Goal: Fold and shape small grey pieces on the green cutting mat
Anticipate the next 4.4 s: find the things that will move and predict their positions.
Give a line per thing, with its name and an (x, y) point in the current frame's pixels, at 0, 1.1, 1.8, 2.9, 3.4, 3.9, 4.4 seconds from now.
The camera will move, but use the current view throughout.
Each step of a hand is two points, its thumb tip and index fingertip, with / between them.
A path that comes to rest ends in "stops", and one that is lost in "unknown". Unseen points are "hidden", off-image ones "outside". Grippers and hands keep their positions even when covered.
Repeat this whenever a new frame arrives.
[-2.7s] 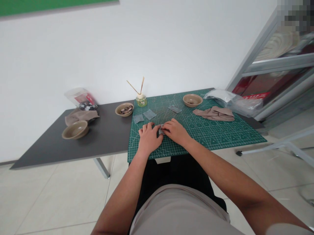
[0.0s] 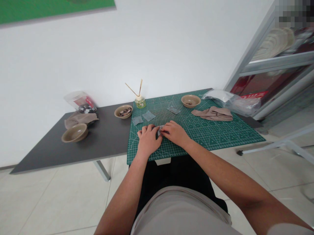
small dark brown workpiece: hidden hidden hidden hidden hidden (154, 130) (148, 129)
left hand: (160, 135)/(160, 128) (160, 135)/(161, 128) (160, 135)/(161, 128) (161, 135)/(161, 129) (160, 134)/(160, 127) (156, 131)/(157, 130) (151, 129)/(151, 125)
right hand: (161, 133)/(162, 134) (161, 133)/(161, 134) (162, 133)/(162, 134) (162, 134)/(163, 134) (162, 132)/(162, 132) (162, 130)/(162, 125) (161, 133)/(165, 126)

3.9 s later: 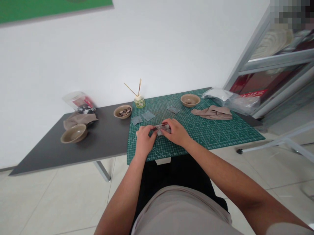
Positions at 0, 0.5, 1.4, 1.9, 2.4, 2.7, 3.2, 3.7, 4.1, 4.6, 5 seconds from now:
grey-brown sandpaper piece: (162, 129) (163, 130) (166, 123) (164, 123) (164, 122) (165, 123) (165, 122) (163, 126) (155, 129) stops
small dark brown workpiece: (154, 129) (147, 129) stops
left hand: (156, 131)/(156, 129) (151, 129)/(151, 124) (152, 130)/(148, 127) (152, 132)/(151, 129) (152, 132)/(152, 130) (153, 132)/(153, 130) (154, 132)/(153, 128) (155, 129)/(154, 128) (153, 131)/(152, 130) (152, 131)/(151, 132) (152, 130)/(150, 133)
right hand: (162, 130)/(162, 125) (161, 133)/(164, 125) (167, 125)/(169, 113) (165, 126)/(163, 114) (165, 125)/(164, 119) (164, 125)/(164, 120) (166, 124)/(164, 122) (163, 127)/(155, 123) (158, 133)/(149, 125) stops

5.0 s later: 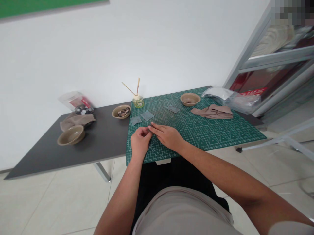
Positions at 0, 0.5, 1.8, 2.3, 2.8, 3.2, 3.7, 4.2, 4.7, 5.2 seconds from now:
grey-brown sandpaper piece: (153, 129) (153, 129) (159, 125) hidden hidden hidden (154, 130) stops
left hand: (151, 131)/(150, 133) (152, 131)/(150, 131) (154, 132)/(151, 126) (152, 132)/(151, 135) (152, 132)/(151, 134) (153, 131)/(151, 133) (153, 131)/(151, 131) (152, 132)/(149, 135) (152, 131)/(150, 133) (151, 130)/(147, 131)
right hand: (156, 134)/(148, 128) (157, 133)/(150, 126) (161, 128)/(156, 120) (156, 135)/(150, 130) (157, 134)/(150, 128) (157, 133)/(151, 127) (157, 133)/(152, 125) (156, 134)/(149, 127) (157, 134)/(151, 125) (158, 132)/(153, 125)

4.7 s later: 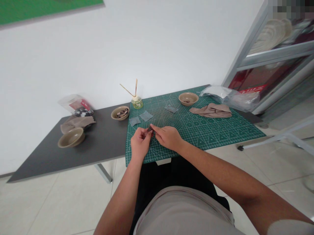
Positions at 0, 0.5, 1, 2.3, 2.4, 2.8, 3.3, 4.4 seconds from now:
grey-brown sandpaper piece: (153, 130) (154, 129) (159, 124) (160, 130) stops
left hand: (151, 131)/(148, 134) (149, 131)/(146, 132) (153, 131)/(151, 127) (152, 133)/(154, 130) stops
right hand: (156, 134)/(150, 126) (157, 132)/(152, 126) (160, 127)/(154, 123) (155, 131)/(153, 130) (155, 131)/(153, 130) (156, 131)/(154, 131) stops

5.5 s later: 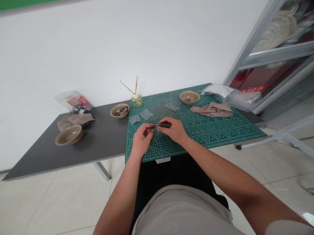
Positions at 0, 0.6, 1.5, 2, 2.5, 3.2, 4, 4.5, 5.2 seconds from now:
grey-brown sandpaper piece: (164, 125) (162, 126) (162, 127) (163, 125) (160, 128) (161, 129) (159, 132) stops
left hand: (153, 130)/(154, 127) (155, 132)/(154, 130) (155, 132)/(155, 132) (154, 130)/(153, 128) (152, 129)/(150, 128) (155, 132)/(156, 126) (159, 134)/(158, 128) stops
right hand: (158, 127)/(158, 126) (157, 130)/(156, 125) (157, 131)/(156, 123) (159, 128)/(159, 118) (156, 130)/(154, 123) (163, 122)/(161, 120) (160, 133)/(159, 133) stops

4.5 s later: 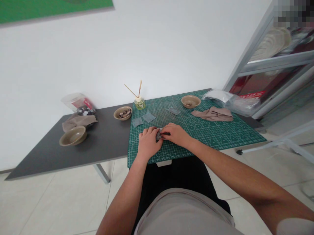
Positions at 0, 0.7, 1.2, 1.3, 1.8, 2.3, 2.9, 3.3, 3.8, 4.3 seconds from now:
grey-brown sandpaper piece: (161, 134) (162, 135) (161, 135) (161, 135) (160, 135) (161, 135) (164, 134) (168, 128) (163, 128) (167, 112)
small dark brown workpiece: hidden hidden hidden hidden hidden hidden (156, 135) (147, 132) stops
left hand: (162, 138)/(161, 131) (162, 138)/(161, 131) (162, 138)/(160, 131) (162, 138)/(160, 131) (162, 138)/(160, 131) (163, 139)/(160, 131) (159, 135)/(158, 134) (151, 133)/(148, 131) stops
right hand: (163, 136)/(161, 136) (164, 136)/(163, 136) (163, 136)/(164, 136) (162, 137)/(161, 137) (161, 137)/(160, 137) (162, 135)/(160, 135) (162, 138)/(165, 129) (166, 129)/(167, 127) (166, 129)/(162, 125) (165, 114)/(167, 115)

